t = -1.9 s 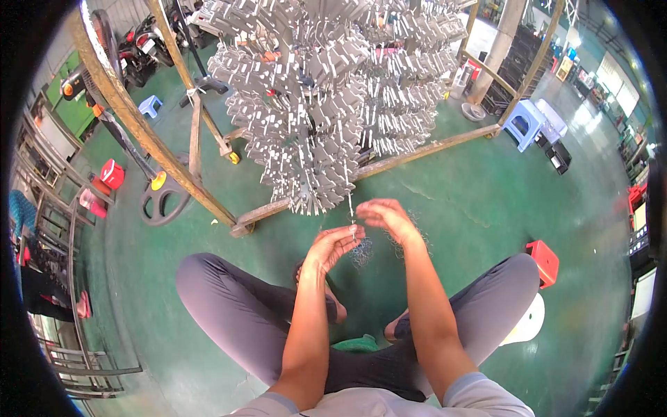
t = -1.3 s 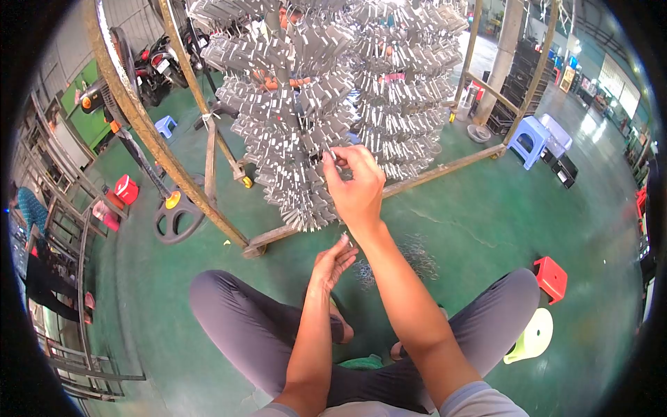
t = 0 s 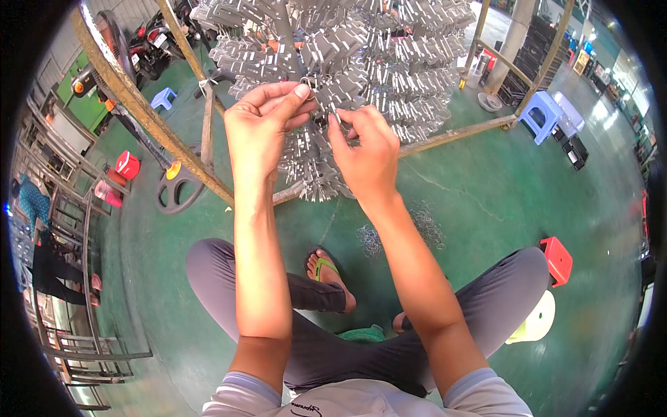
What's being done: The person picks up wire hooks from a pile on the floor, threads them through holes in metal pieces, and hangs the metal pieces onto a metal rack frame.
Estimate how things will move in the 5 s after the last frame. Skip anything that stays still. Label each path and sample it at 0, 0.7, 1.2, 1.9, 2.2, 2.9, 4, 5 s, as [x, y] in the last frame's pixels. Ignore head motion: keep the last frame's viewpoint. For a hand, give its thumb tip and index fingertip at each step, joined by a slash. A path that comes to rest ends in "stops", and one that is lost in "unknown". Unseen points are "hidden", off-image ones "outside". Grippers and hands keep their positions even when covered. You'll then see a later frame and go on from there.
flat grey metal piece: hidden [324, 198] [324, 198] [324, 198] [324, 198] [324, 198] [324, 198] [354, 206]
left hand: [304, 91]/[299, 87] [315, 96]/[310, 88] [315, 99]/[313, 93] [319, 91]/[315, 88] [316, 91]/[319, 91] [331, 91]/[328, 88] [324, 84]/[323, 81] [386, 245]/[388, 249]
right hand: [335, 122]/[342, 116] [329, 125]/[335, 117] [345, 116]/[351, 108] [330, 107]/[353, 92] [315, 61]/[341, 65] [331, 53]/[350, 67] [363, 192]/[374, 171] [360, 197]/[365, 195]

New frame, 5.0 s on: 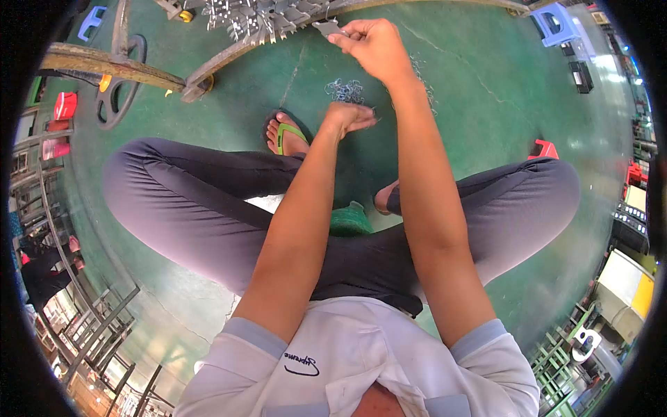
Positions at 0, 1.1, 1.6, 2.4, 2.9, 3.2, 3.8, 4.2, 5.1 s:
flat grey metal piece: [329, 29] [277, 13] [284, 2] [278, 12] [266, 21] [259, 19] [252, 28] [243, 26] [202, 49]
small wire hook: hidden hidden [355, 82] [310, 37] [296, 50] [295, 56] [284, 70] hidden hidden
left hand: [367, 104]/[369, 110] [296, 27]/[285, 24] [291, 25]/[281, 22] [281, 32]/[276, 30] [273, 34]/[272, 35] [272, 26]/[273, 36] [290, 62]/[288, 58] [276, 55]/[274, 52] [281, 42]/[290, 43]
right hand: [333, 39]/[341, 37] [360, 103]/[364, 100] [357, 85]/[360, 82] [317, 43]/[316, 41] [304, 56]/[305, 54] [300, 60]/[305, 52] [290, 52]/[301, 48] [288, 45]/[305, 48] [297, 48]/[312, 52]

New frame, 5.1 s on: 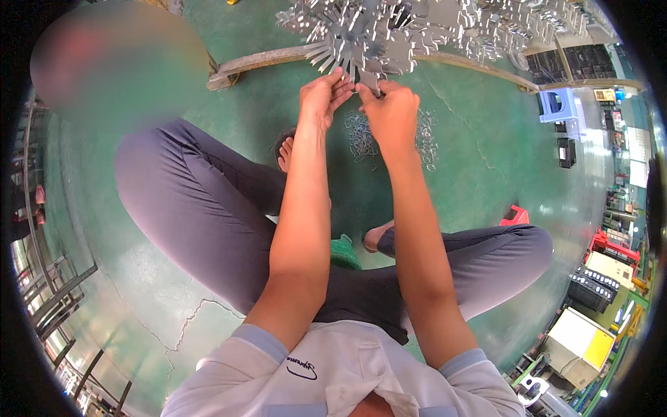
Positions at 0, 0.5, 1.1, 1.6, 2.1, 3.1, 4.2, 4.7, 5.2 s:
flat grey metal piece: [369, 81] [364, 111] [378, 87] [377, 84] [375, 79] hidden hidden hidden [371, 47]
hanging rack of metal pieces: [354, 33] outside [366, 18] [360, 42] [363, 39] outside outside outside outside
left hand: [339, 70]/[343, 73] [341, 71]/[345, 76] [345, 73]/[349, 78] [350, 78]/[353, 84] [352, 77]/[354, 83] [363, 57]/[370, 62] [359, 46]/[345, 41] [355, 37]/[349, 34] [357, 44]/[349, 42]
right hand: [362, 87]/[372, 95] [356, 115]/[368, 120] [370, 93]/[380, 104] [370, 88]/[386, 100] [371, 84]/[386, 94] [366, 53]/[384, 47] [360, 55]/[358, 49] [370, 51]/[369, 42] [374, 58]/[376, 48]

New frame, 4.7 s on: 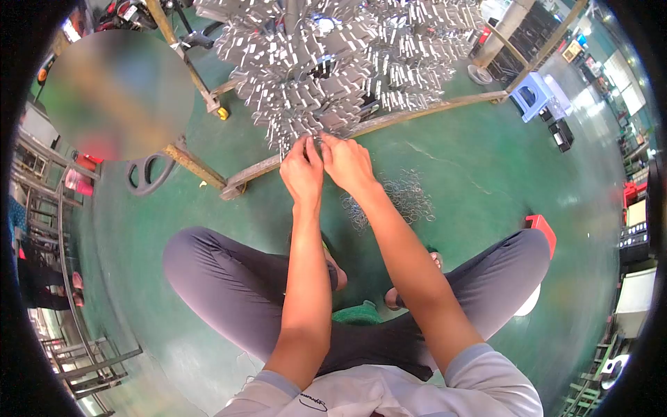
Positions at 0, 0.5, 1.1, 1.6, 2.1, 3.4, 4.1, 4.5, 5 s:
flat grey metal piece: hidden [325, 143] [327, 189] [350, 182] [337, 161] [321, 162] [318, 162] [316, 164] [311, 165]
hanging rack of metal pieces: [300, 73] [306, 71] [279, 71] [302, 133] stops
left hand: [310, 140]/[307, 139] [312, 146]/[309, 144] [323, 170]/[314, 168] [331, 177]/[321, 171] [345, 164]/[337, 155] [325, 162]/[315, 156] [323, 164]/[313, 158] [319, 165]/[312, 165] [315, 166]/[310, 171]
right hand: [325, 146]/[324, 138] [330, 151]/[330, 141] [321, 190]/[325, 183] [348, 186]/[353, 183] [373, 194]/[376, 189] [363, 222]/[367, 218] [357, 202]/[361, 201] [359, 200]/[358, 196] [345, 206]/[345, 202]

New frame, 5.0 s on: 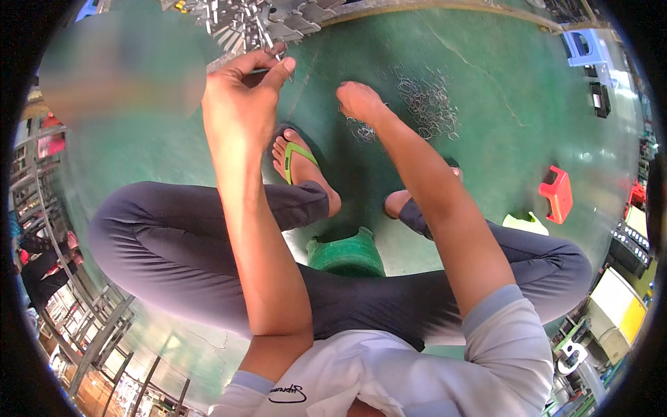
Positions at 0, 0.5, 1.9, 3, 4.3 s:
flat grey metal piece: [281, 60] [276, 62] [296, 76] [294, 61] [319, 70]
small wire hook: hidden [311, 71] [295, 94] hidden hidden
hanging rack of metal pieces: [261, 21] [261, 21] [261, 21] [261, 21] [268, 8]
left hand: [288, 63]/[279, 70] [276, 75]/[268, 83] [292, 98]/[287, 93] [252, 62]/[259, 58] [291, 63]/[302, 69]
right hand: [344, 106]/[344, 100] [315, 79]/[321, 79] [302, 94]/[306, 88] [289, 71]/[306, 71] [314, 81]/[329, 87]

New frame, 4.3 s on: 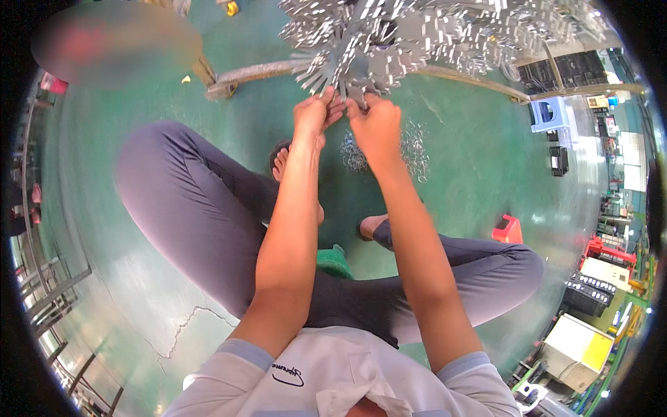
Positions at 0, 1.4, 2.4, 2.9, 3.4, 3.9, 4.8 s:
flat grey metal piece: [357, 96] [364, 132] [371, 122] [370, 119] [366, 117] [367, 122] [380, 124]
hanging rack of metal pieces: [349, 44] outside outside [378, 13] [382, 53] stops
left hand: [331, 87]/[334, 94] [354, 150]/[356, 145] [338, 102]/[336, 97] [374, 85]/[370, 77] [365, 106]/[360, 97] [374, 116]/[372, 107] [375, 108]/[363, 102]
right hand: [352, 102]/[359, 109] [360, 145]/[368, 145] [364, 132]/[373, 132] [366, 129]/[372, 133] [360, 131]/[367, 132] [360, 135]/[367, 130] [380, 133]/[386, 123]

